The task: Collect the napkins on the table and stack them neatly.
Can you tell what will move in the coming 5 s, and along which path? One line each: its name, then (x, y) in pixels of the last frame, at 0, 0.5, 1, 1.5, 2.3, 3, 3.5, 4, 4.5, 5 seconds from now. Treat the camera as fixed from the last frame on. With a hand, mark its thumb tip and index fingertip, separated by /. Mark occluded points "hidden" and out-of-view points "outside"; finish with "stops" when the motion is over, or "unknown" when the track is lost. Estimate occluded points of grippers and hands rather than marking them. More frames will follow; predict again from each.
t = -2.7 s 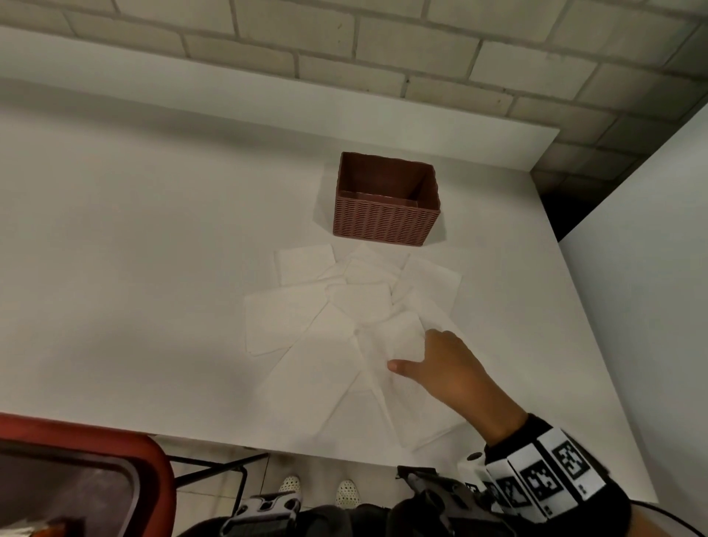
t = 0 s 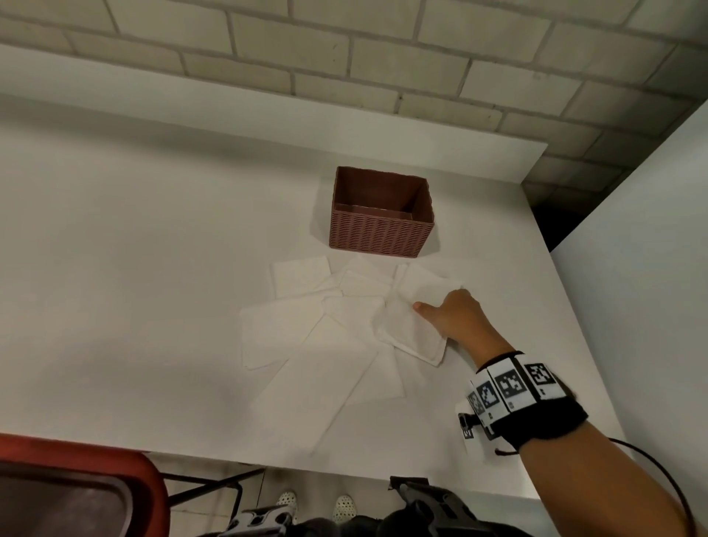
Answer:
stack of white napkins: hidden hidden hidden (362, 312) (332, 259) (249, 278) (245, 281) (251, 282) (248, 286) (257, 287)
folded white napkins: (316, 382) (316, 382) (316, 382) (316, 382) (316, 382) (329, 368) (329, 362) (371, 349) stops

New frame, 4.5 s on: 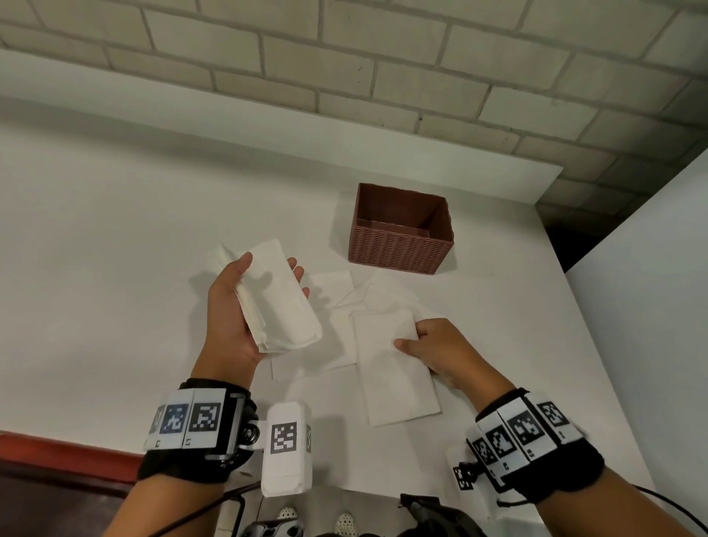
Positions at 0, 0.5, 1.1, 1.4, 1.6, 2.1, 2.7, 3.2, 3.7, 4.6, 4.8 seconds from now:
stack of white napkins: (274, 298) (283, 299) (283, 300) (279, 304) (278, 305) (266, 304) (235, 304) (242, 304) (244, 303) (235, 308) (246, 309)
folded white napkins: (394, 367) (393, 368) (413, 326) (411, 327) (407, 328) (431, 310) (338, 334) (332, 336) (319, 349) (331, 365) (347, 332)
left hand: (255, 254)/(279, 250) (264, 256)/(286, 250) (262, 258)/(284, 251) (259, 263)/(281, 255) (257, 263)/(279, 255) (241, 261)/(266, 255) (202, 261)/(234, 253) (211, 264)/(242, 256) (211, 261)/(243, 252) (204, 266)/(234, 256) (216, 267)/(242, 257)
right hand: (394, 338)/(400, 346) (383, 351)/(401, 352) (413, 314)/(413, 313) (406, 318)/(416, 310) (404, 328)/(423, 296) (428, 305)/(429, 291) (327, 321)/(331, 318) (319, 341)/(315, 302) (328, 329)/(310, 317) (336, 351)/(322, 350) (359, 321)/(353, 312)

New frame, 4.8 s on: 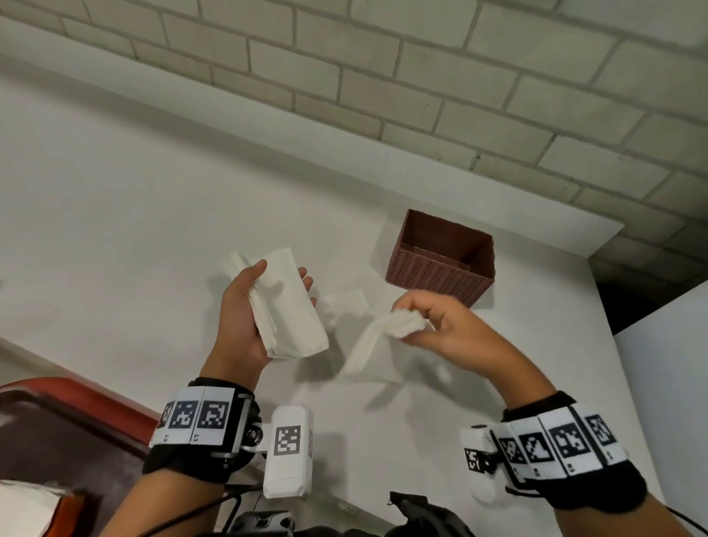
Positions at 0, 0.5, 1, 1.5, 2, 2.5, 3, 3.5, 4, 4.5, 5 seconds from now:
stack of white napkins: (285, 306) (356, 329) (329, 328) (300, 318) (292, 317) (285, 315) (287, 314) (335, 307) (348, 309) (397, 338) (405, 352)
folded white napkins: (345, 310) (363, 319) (375, 325) (383, 329) (367, 302) (359, 327) (356, 334) hidden hidden hidden hidden
left hand: (268, 263)/(291, 258) (330, 275)/(371, 287) (309, 289)/(346, 288) (257, 271)/(313, 276) (260, 275)/(303, 277) (256, 277)/(294, 279) (269, 287)/(293, 277) (318, 296)/(336, 279) (347, 284)/(351, 287) (366, 310)/(351, 283) (388, 361)/(369, 299)
right hand: (388, 336)/(384, 326) (371, 272)/(377, 271) (381, 279)/(406, 278) (400, 319)/(411, 321) (366, 291)/(373, 276) (358, 306)/(365, 308) (346, 327)/(372, 317) (331, 290)/(341, 273) (346, 293)/(378, 285) (409, 353)/(419, 332) (405, 384)/(431, 344)

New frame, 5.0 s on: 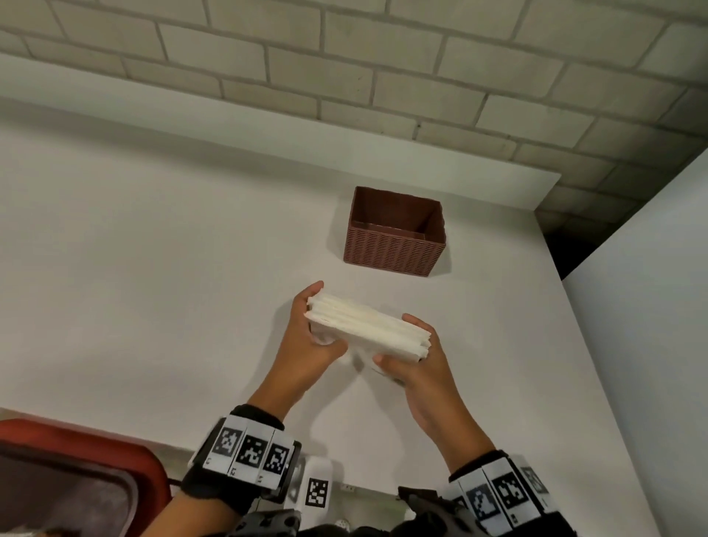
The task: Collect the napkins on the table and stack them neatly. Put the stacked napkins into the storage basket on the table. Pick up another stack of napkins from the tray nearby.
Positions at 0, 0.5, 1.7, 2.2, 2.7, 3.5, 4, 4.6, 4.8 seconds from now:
stack of white napkins: (367, 328) (365, 335) (373, 330) (413, 212) hidden hidden hidden (386, 223) (386, 223)
left hand: (352, 339)/(325, 281) (344, 350)/(324, 285) (345, 321)/(341, 296) (342, 265)/(327, 238) unknown
right hand: (370, 358)/(392, 316) (375, 357)/(390, 325) (395, 334)/(389, 322) (432, 235)/(431, 213) unknown

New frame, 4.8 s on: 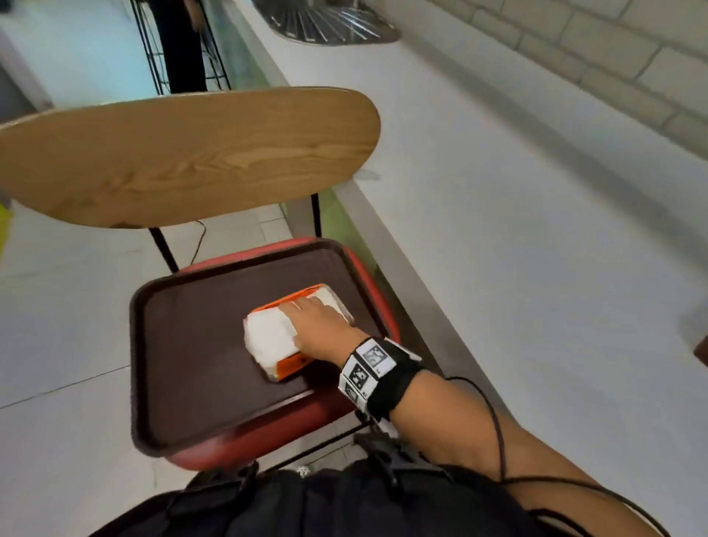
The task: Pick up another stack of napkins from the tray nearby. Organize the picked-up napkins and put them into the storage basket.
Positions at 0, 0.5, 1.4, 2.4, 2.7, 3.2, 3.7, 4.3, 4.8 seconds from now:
thick stack of white napkins: hidden hidden hidden (365, 263) (507, 293) (683, 436) (707, 455) (705, 486) outside

